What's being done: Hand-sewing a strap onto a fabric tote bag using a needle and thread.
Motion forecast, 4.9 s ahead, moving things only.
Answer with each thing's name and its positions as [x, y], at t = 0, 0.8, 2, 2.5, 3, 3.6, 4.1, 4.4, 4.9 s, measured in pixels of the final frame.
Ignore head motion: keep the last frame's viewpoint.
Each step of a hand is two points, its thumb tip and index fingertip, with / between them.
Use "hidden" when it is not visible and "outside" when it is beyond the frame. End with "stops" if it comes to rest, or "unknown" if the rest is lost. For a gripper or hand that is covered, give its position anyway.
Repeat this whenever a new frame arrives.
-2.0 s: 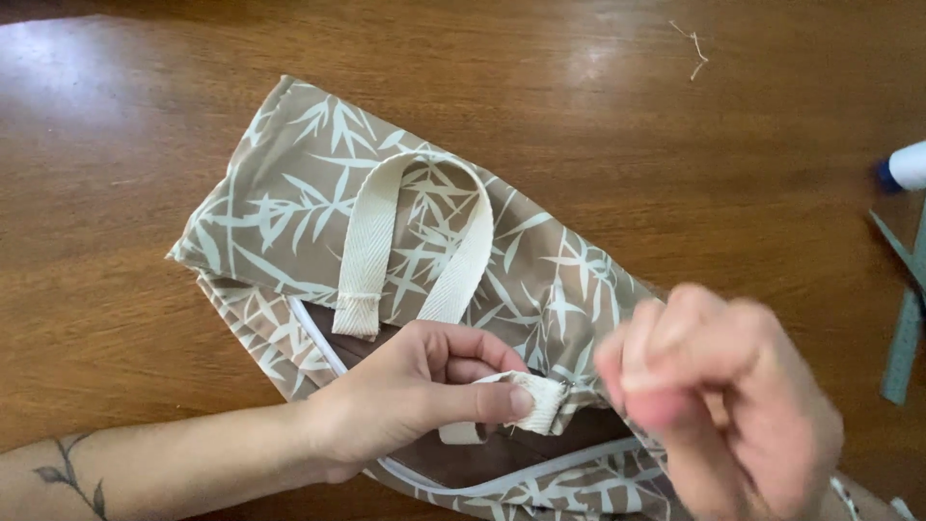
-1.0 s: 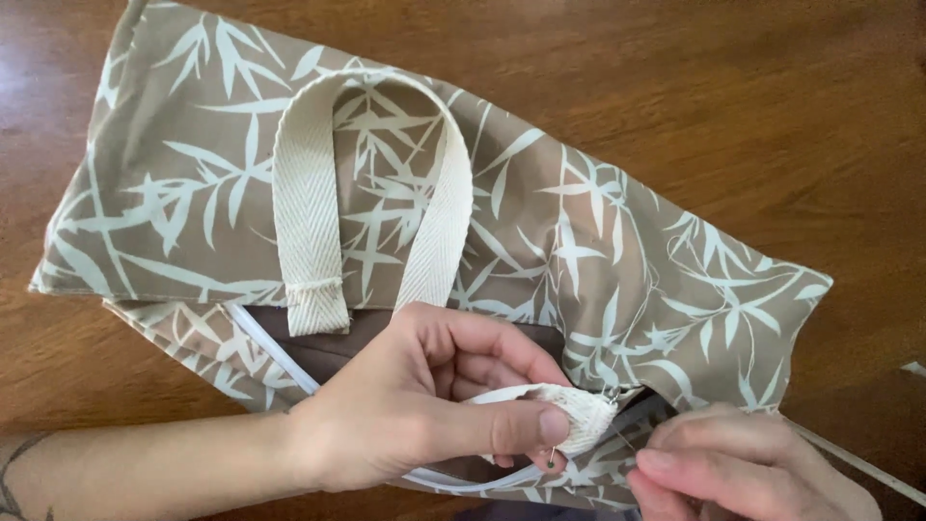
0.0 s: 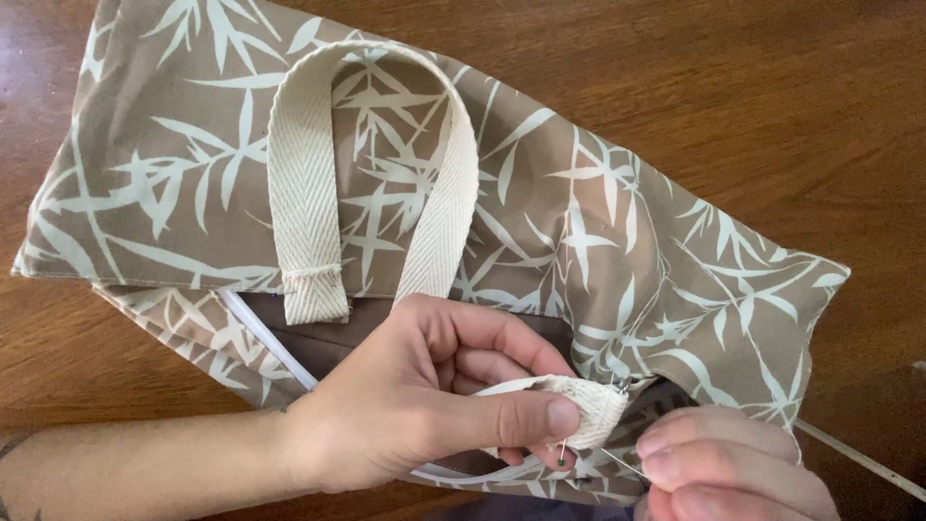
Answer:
tan leaf-print fabric bag: [420, 239] [419, 242] [445, 249] [436, 241] [441, 239] [439, 248] stops
cream woven strap: [431, 260] [431, 264] [437, 273] [424, 296] [424, 293] [417, 297] [404, 284] stops
sewing needle with thread: [625, 463] [611, 447] [574, 435] hidden hidden hidden [588, 412] [580, 407] [576, 403]
left hand: [565, 422]/[576, 403] [566, 426]/[576, 407] [567, 463]/[572, 425] [513, 429]/[508, 448] [522, 430]/[516, 449] [527, 454]/[500, 457] [515, 430]/[530, 439] [505, 416]/[528, 441] [504, 410]/[532, 432]
right hand: [646, 488]/[682, 496] [620, 470]/[634, 484] [586, 492]/[580, 458] [617, 505]/[603, 482] [633, 509]/[612, 482] [608, 502]/[653, 511] [570, 406]/[580, 417] [596, 382]/[586, 416] [617, 383]/[589, 430]

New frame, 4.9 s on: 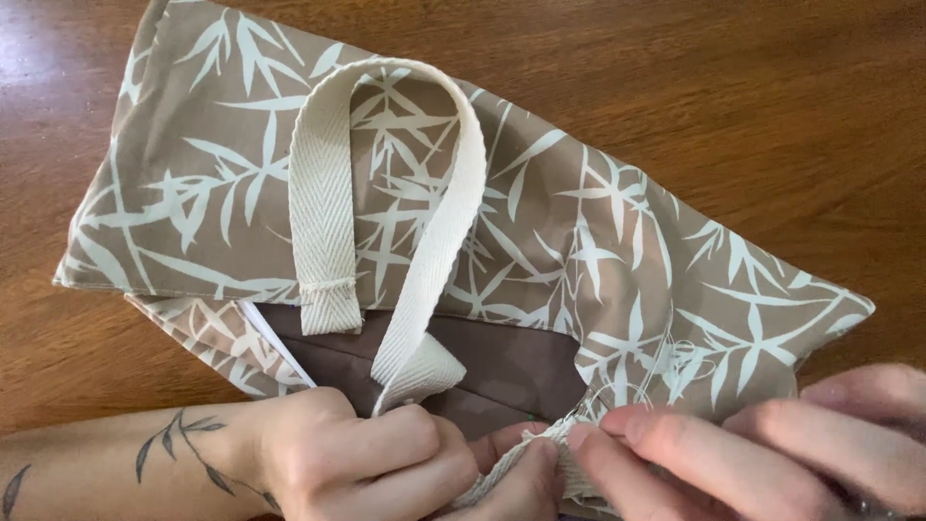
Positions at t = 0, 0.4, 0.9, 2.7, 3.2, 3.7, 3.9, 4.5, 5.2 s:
tan leaf-print fabric bag: [449, 258] [450, 262] [445, 259] [446, 259] [444, 281] [452, 296] [446, 295] [450, 292] [449, 278]
cream woven strap: [420, 289] [433, 291] [446, 263] stops
sewing needle with thread: [582, 410] hidden hidden hidden hidden [846, 374] [735, 326] outside [666, 469]
left hand: [512, 414]/[538, 436] [550, 466]/[559, 446] [581, 421]/[571, 401] [567, 396]/[563, 373] [558, 367]/[547, 350] [554, 366]/[535, 354] [553, 368]/[532, 354] [552, 368]/[535, 360] [570, 444]/[535, 359]
right hand: [623, 391]/[595, 436] [598, 407]/[571, 413] [608, 327]/[585, 360] outside unknown

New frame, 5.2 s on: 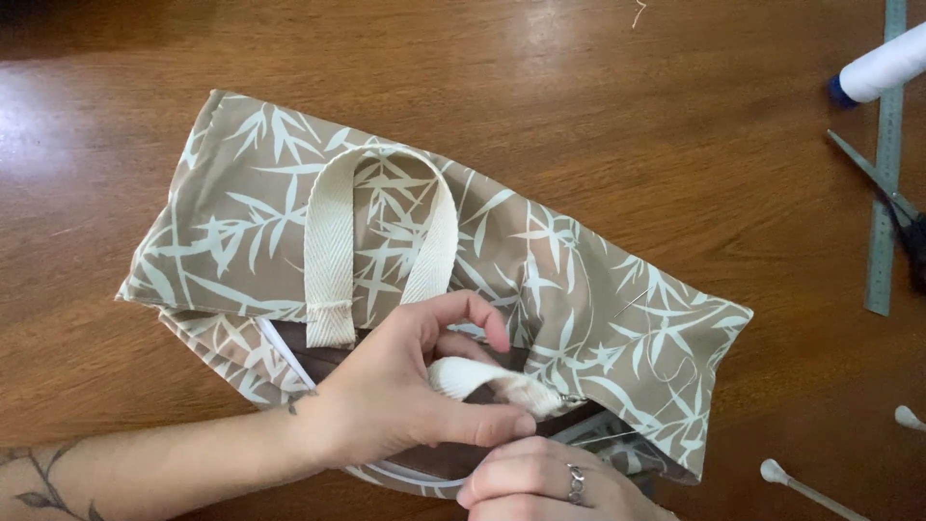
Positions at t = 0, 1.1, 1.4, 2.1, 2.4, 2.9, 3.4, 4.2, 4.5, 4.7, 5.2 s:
tan leaf-print fabric bag: [431, 297] [427, 302] [419, 302] [411, 290] [407, 291] [408, 292] [406, 291] [408, 293] [413, 292] [413, 290] [421, 284]
cream woven strap: [427, 282] [428, 281] [423, 284] [419, 288] [417, 288] [416, 290] [416, 289] [417, 287] [418, 285] [419, 288] [411, 312]
sewing needle with thread: [600, 439] [663, 323] [611, 312] [547, 405] [547, 411] [532, 415] [534, 415] [511, 398] [538, 405] [556, 409] [601, 421]
left hand: [527, 424]/[499, 360] [508, 346]/[510, 362] [508, 359]/[504, 373] [511, 369]/[507, 384] [509, 371]/[506, 386] [511, 373]/[503, 395] [509, 368]/[503, 397] [507, 360]/[501, 387] [512, 379]/[504, 384] [505, 392]/[498, 384] [496, 432]/[494, 430]
right hand: outside [676, 303]/[675, 279] [630, 310]/[626, 307] [599, 371]/[550, 379] [585, 420]/[572, 416] [585, 439]/[605, 459] [573, 444]/[609, 479] [543, 414]/[566, 458] [550, 437]/[560, 445] [556, 452]/[552, 448] [614, 462]/[642, 411]

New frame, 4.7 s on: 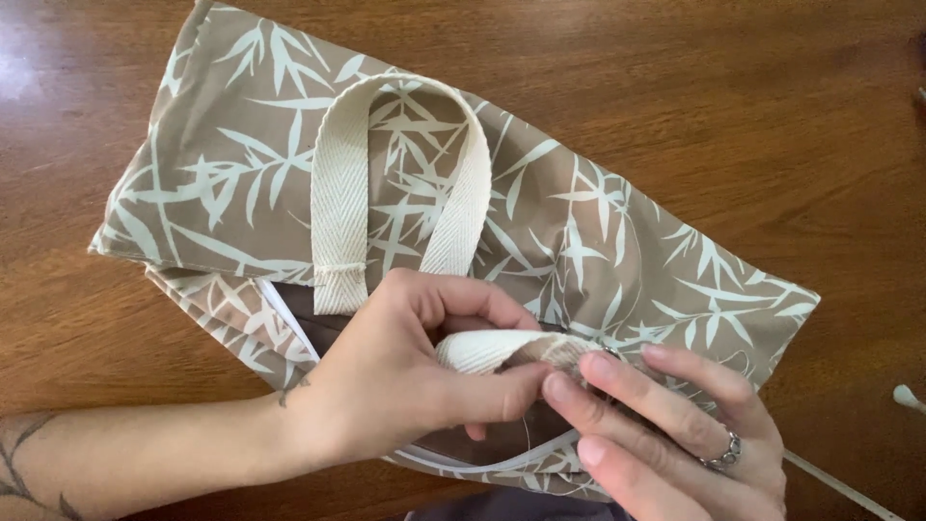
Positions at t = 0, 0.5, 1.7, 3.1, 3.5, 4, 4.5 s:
tan leaf-print fabric bag: [441, 260] [453, 254] [447, 256] [431, 250] [424, 250] [409, 250] [396, 238]
cream woven strap: [449, 258] [440, 287] [441, 275] [447, 268] [449, 268] [452, 264] [453, 259]
sewing needle with thread: [604, 406] [654, 421] [824, 38] [624, 143] [618, 122] [541, 316] [526, 364]
left hand: [548, 385]/[537, 374] [538, 434]/[535, 430] [560, 446]/[520, 429] [543, 408]/[502, 414] [537, 371]/[543, 373] [546, 382]/[542, 384] [517, 408]/[529, 387]
right hand: [606, 458]/[600, 452] [665, 467]/[708, 416] outside [615, 131]/[682, 170] [640, 76]/[669, 64] [554, 288]/[507, 290] [539, 328]/[535, 351]

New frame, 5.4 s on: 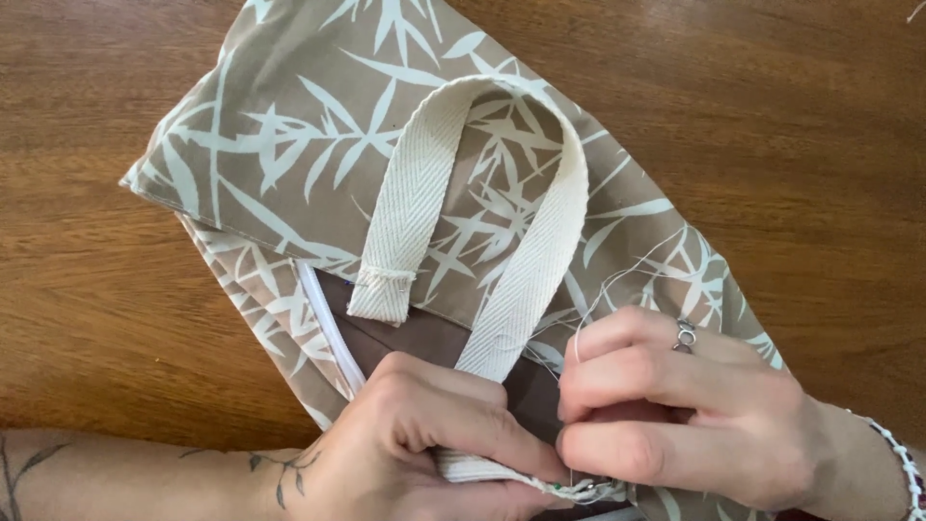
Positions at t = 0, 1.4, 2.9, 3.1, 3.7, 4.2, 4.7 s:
tan leaf-print fabric bag: [456, 260] [460, 267] [487, 276] [497, 274] [477, 273] stops
sewing needle with thread: [570, 475] [594, 441] [779, 211] [753, 173] [612, 472] [649, 513] [579, 472]
left hand: [545, 507]/[565, 483] [556, 479]/[533, 482] [551, 482]/[533, 473] [555, 479]/[539, 475] [554, 483]/[543, 473] [553, 493]/[550, 477] [550, 501]/[562, 470]
right hand: [595, 451]/[578, 454] [614, 517]/[753, 467] [893, 131]/[855, 98] [729, 205]/[713, 174] [649, 444]/[638, 474] [675, 474]/[679, 505] [622, 393]/[631, 418]

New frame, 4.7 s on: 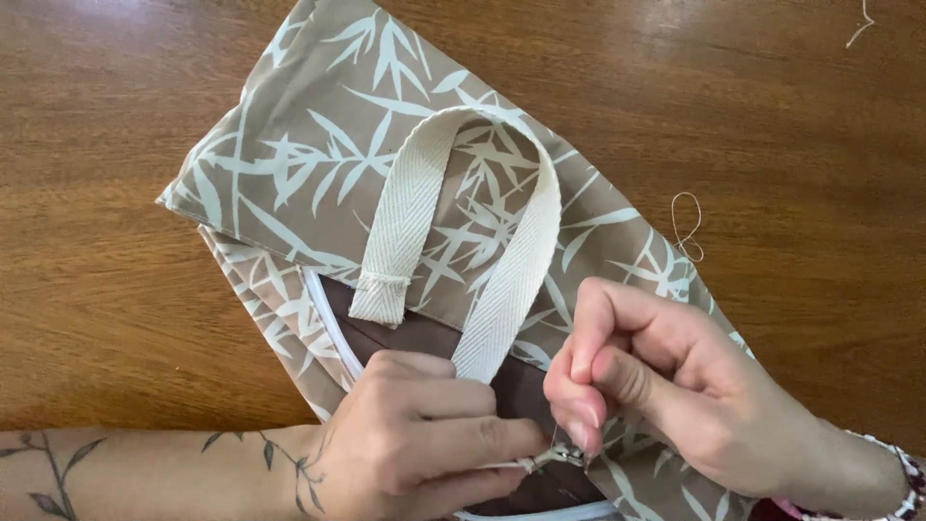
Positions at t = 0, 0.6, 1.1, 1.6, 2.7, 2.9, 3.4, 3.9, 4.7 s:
tan leaf-print fabric bag: [470, 275] [492, 283] [513, 299] [529, 327] [545, 392] [542, 374] [530, 372] [510, 345] [487, 330]
cream woven strap: [503, 304] [513, 303] [516, 316] [515, 329] [486, 424] [485, 408] [485, 402] [478, 393] [483, 357]
sewing needle with thread: [556, 434] [599, 355] [697, 234] [685, 245] [712, 173] [771, 168] [694, 351] hidden hidden
left hand: [535, 469]/[546, 444] [567, 473]/[559, 466] outside/[554, 517] outside/[530, 495] outside outside outside outside outside/[560, 461]
right hand: [588, 362]/[601, 389] [632, 294]/[619, 299] [702, 232]/[694, 191] [713, 225]/[715, 227] [749, 142]/[748, 130] [775, 123]/[779, 83] [720, 379]/[697, 377] [631, 517]/[647, 513] [592, 491]/[622, 467]

